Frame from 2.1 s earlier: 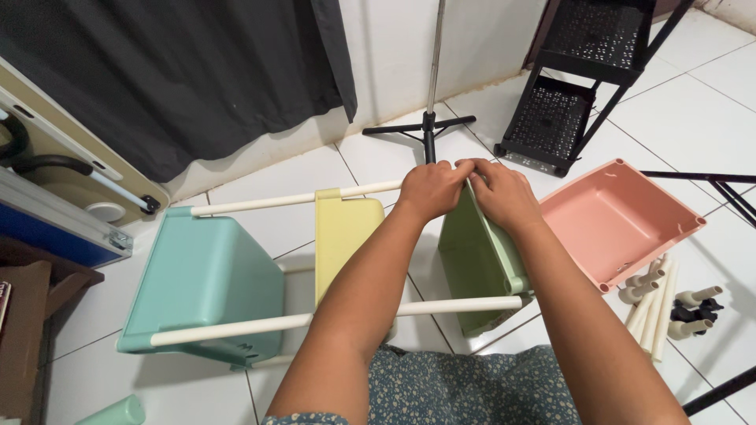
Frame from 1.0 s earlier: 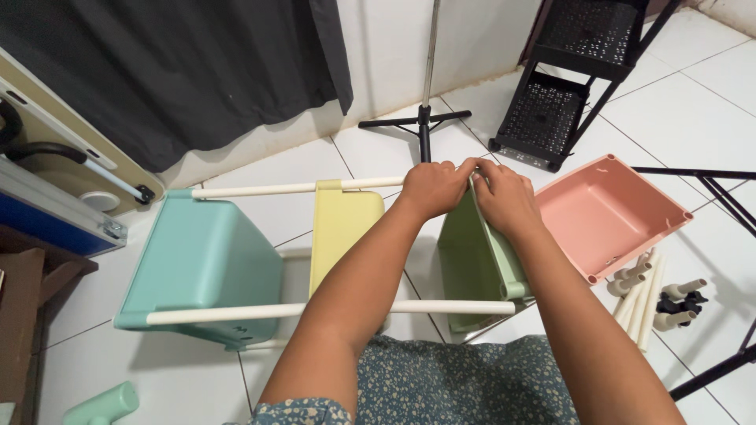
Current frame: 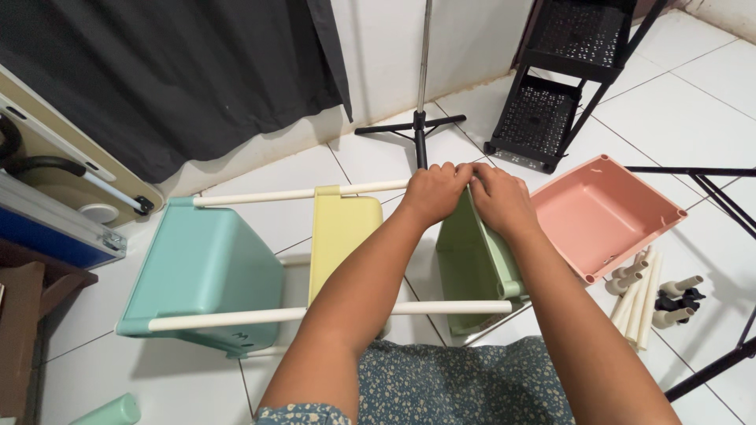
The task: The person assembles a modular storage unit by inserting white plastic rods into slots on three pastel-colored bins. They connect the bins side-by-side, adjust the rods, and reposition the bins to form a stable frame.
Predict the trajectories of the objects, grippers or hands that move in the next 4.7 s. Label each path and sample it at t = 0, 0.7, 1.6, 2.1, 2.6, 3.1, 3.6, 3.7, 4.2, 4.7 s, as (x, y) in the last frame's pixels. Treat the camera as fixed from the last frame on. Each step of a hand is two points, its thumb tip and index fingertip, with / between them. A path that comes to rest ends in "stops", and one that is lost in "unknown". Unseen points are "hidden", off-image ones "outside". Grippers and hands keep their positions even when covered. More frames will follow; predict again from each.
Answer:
green plastic bin: (475, 262) (474, 261) (474, 261) (474, 262) (475, 263) (480, 258) (468, 258) (472, 255) (485, 244) (585, 169)
left hand: (454, 182)/(458, 171) (457, 185)/(461, 171) (456, 183)/(457, 174) (455, 184)/(460, 171) (457, 185)/(462, 172) (475, 187)/(481, 162) (469, 181)/(472, 165) (469, 180)/(473, 163) (472, 182)/(466, 168) (476, 180)/(467, 167)
right hand: (474, 179)/(469, 168) (473, 178)/(465, 168) (474, 179)/(471, 167) (474, 179)/(472, 167) (474, 179)/(469, 166) (489, 177)/(492, 166) (493, 174)/(482, 156) (503, 203)/(478, 193) (491, 234)/(502, 238) (527, 227)/(548, 171)

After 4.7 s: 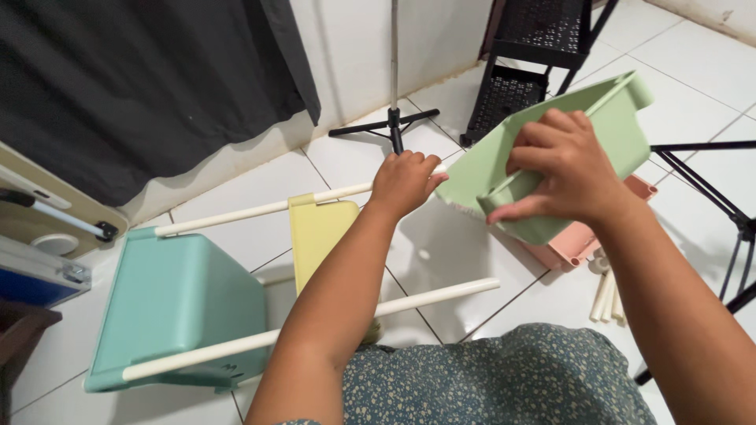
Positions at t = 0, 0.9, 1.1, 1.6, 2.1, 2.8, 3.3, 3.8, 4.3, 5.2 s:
green plastic bin: (546, 159) (611, 199) (607, 194) (589, 201) stops
rack frame with yellow and teal bins: (320, 243) (328, 239) (326, 239) (322, 239) (322, 248) (363, 251) stops
white plastic rod: (419, 300) (419, 300) (419, 300) (419, 300) (388, 301) (436, 263) (441, 260) stops
white plastic rod: (380, 184) (423, 180) (423, 180) (410, 182) (408, 190) (406, 197) stops
left hand: (445, 178)/(435, 165) (456, 184)/(462, 152) (456, 184)/(462, 153) (454, 180)/(448, 165) (431, 170)/(428, 161) (354, 209)/(334, 190) (331, 203)/(329, 187) (330, 205)/(328, 188) (329, 203)/(324, 185) (330, 203)/(313, 190)
right hand: (494, 222)/(510, 165) (559, 220)/(564, 202) (554, 213)/(560, 185) (441, 271)/(438, 255) (423, 307)/(424, 294) (443, 287)/(446, 274) (381, 303)/(400, 285) stops

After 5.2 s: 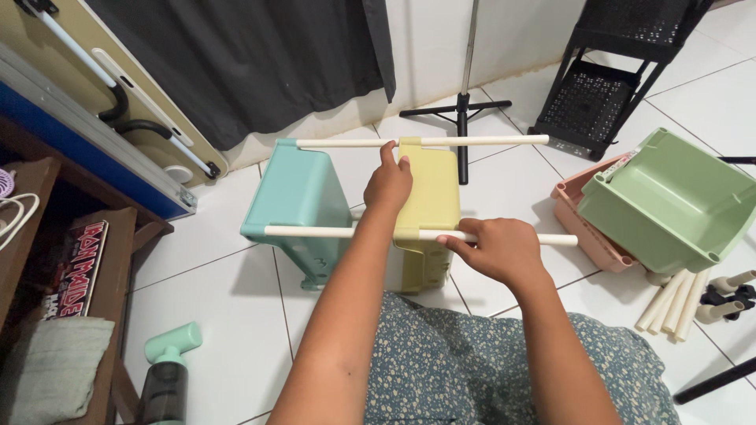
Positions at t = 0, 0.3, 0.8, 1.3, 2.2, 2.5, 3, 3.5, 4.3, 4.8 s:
rack frame with yellow and teal bins: (426, 205) (426, 202) (426, 201) (428, 202) (435, 201) (441, 200) (427, 202) (432, 203) stops
white plastic rod: (499, 237) (496, 230) (496, 231) (497, 234) (506, 233) (512, 232) (497, 228) (503, 228) (504, 224) (508, 221)
left hand: (404, 159)/(390, 147) (400, 156)/(397, 168) (402, 156)/(400, 169) (403, 155)/(401, 169) (413, 155)/(410, 168) (418, 153)/(414, 167) (401, 155)/(398, 167) (407, 154)/(405, 167) stops
right hand: (439, 242)/(462, 239) (437, 236)/(464, 228) (438, 235)/(460, 231) (437, 236)/(464, 233) (452, 231)/(476, 243) (460, 232)/(487, 234) (435, 237)/(468, 234) (441, 232)/(477, 242) (443, 235)/(477, 228) (443, 234)/(475, 237)

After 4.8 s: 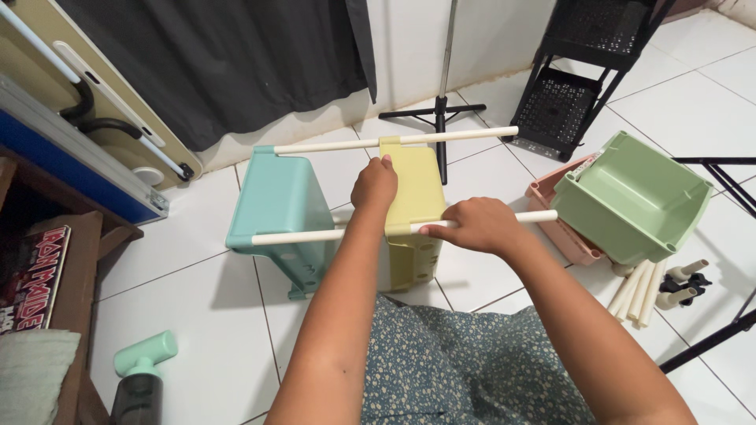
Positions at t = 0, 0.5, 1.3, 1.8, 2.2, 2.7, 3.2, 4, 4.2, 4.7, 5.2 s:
white plastic rod: (484, 221) (484, 224) (487, 224) (487, 222) (489, 219) (486, 223) (545, 195) (707, 246) (716, 267) (652, 288) (652, 293)
left hand: (386, 158)/(384, 169) (385, 157)/(383, 170) (387, 157)/(385, 170) (386, 157)/(384, 170) (387, 157)/(377, 166) (388, 159)/(369, 157) (409, 149)/(409, 137) (664, 274)/(663, 270) (657, 290)/(659, 283) (643, 296)/(646, 293) (660, 294)/(667, 290)
right hand: (423, 234)/(453, 237) (433, 237)/(451, 223) (431, 228)/(449, 229) (433, 228)/(454, 225) (435, 220)/(453, 232) (443, 237)/(463, 224) (515, 207)/(508, 191) (693, 264)/(714, 256) (696, 285)/(716, 281) (671, 303)/(692, 295) (700, 294)/(712, 286)

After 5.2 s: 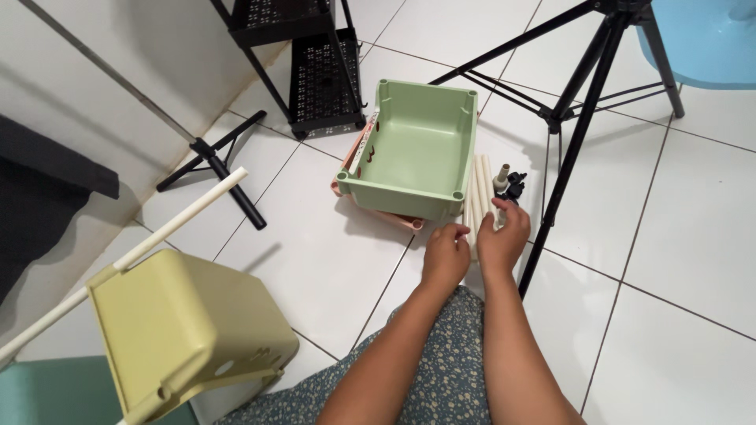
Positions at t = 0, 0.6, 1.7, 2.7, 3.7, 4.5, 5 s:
rack frame with yellow and teal bins: (171, 333) (171, 333) (201, 331) (203, 340) (210, 339) stops
white plastic rod: (181, 220) (181, 220) (229, 216) (261, 215) stops
left hand: (461, 238)/(465, 229) (389, 232)/(388, 208) (134, 271)/(129, 262) (119, 284)/(128, 286) (124, 281)/(131, 283) stops
right hand: (490, 216)/(494, 204) (399, 225)/(395, 207) (145, 294)/(128, 266) (135, 278)/(171, 257) (144, 279)/(210, 265) stops

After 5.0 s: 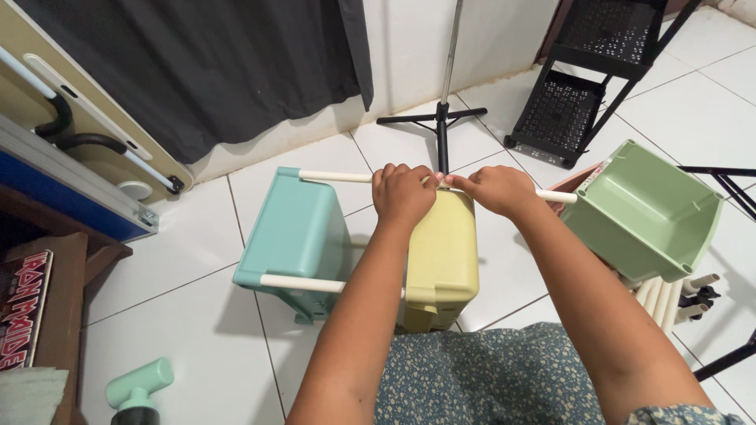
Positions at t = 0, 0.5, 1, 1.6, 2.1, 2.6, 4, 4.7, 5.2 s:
white plastic rod: (506, 190) (505, 192) (506, 193) (507, 194) (506, 195) (505, 191) (500, 184) (504, 177) (500, 172)
left hand: (439, 176)/(431, 181) (440, 177)/(433, 182) (441, 177)/(434, 183) (441, 178)/(434, 183) (442, 178)/(433, 182) (438, 178)/(430, 184) (436, 176)/(428, 181) (431, 166)/(428, 179) (427, 164)/(424, 177)
right hand: (447, 181)/(477, 205) (449, 183)/(478, 207) (450, 183)/(478, 206) (450, 183)/(477, 206) (450, 183)/(477, 205) (446, 184)/(475, 206) (448, 180)/(468, 183) (438, 162)/(448, 171) (435, 162)/(441, 170)

